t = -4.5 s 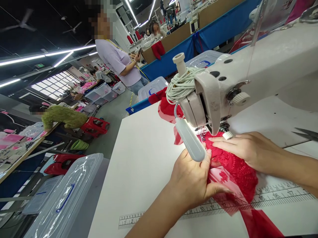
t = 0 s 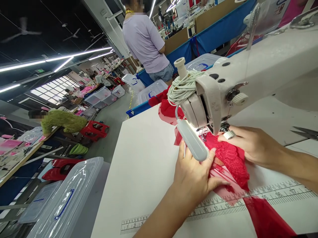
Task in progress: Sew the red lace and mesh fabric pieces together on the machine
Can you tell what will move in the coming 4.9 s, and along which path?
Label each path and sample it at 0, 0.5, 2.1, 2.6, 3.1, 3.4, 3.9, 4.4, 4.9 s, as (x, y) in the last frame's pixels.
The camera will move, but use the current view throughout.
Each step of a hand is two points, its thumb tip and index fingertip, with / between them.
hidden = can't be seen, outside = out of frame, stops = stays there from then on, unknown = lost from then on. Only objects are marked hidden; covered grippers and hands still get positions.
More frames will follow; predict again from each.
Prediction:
red lace and mesh piece: (226, 161) (226, 156) (219, 157) (227, 156) (223, 156) (219, 150) (223, 154) (219, 151) (214, 149)
left hand: (232, 182)/(214, 149) (231, 182)/(213, 151) (216, 175)/(221, 174) (232, 184)/(232, 194) (228, 178)/(228, 181) (216, 167)/(221, 174) (220, 177)/(227, 174) (236, 176)/(221, 180) (234, 179)/(227, 177)

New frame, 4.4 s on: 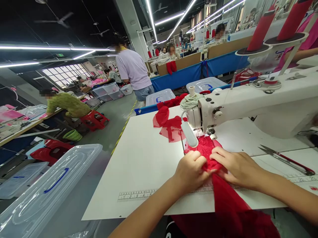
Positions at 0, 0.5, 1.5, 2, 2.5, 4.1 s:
red lace and mesh piece: (206, 151) (202, 148) (207, 143) (208, 146) (207, 157) (209, 158)
left hand: (214, 168)/(203, 170) (211, 166)/(208, 169) (196, 143)/(193, 147) (195, 151)/(193, 154) (198, 154)/(198, 159) (212, 176)/(202, 153)
right hand: (222, 166)/(215, 163) (218, 155)/(207, 155) (219, 149)/(211, 143) (216, 147)/(215, 146) (217, 154)/(209, 159) (217, 157)/(211, 158)

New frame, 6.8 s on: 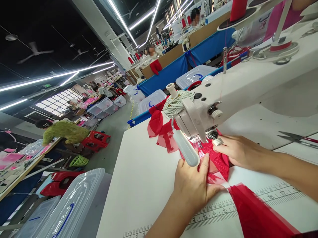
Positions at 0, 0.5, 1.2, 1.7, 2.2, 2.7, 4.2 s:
red lace and mesh piece: (215, 161) (211, 155) (208, 147) (212, 153) (208, 146) (215, 158) (212, 156)
left hand: (231, 188)/(208, 155) (195, 158)/(206, 158) (198, 155)/(204, 159) (200, 154)/(200, 165) (205, 158)/(203, 166) (203, 163)/(208, 163) (232, 187)/(208, 157)
right hand: (229, 149)/(225, 157) (217, 156)/(214, 157) unknown

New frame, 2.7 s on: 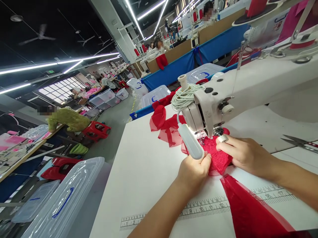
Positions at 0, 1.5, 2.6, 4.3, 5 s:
red lace and mesh piece: (216, 155) (213, 153) (212, 149) (205, 143) (207, 143)
left hand: (204, 159)/(209, 159) (231, 183)/(209, 153) (239, 194)/(210, 155) (204, 151)/(207, 152) (205, 150)/(208, 152)
right hand: (237, 151)/(227, 157) (227, 146)/(219, 151) (227, 144)/(223, 154) unknown

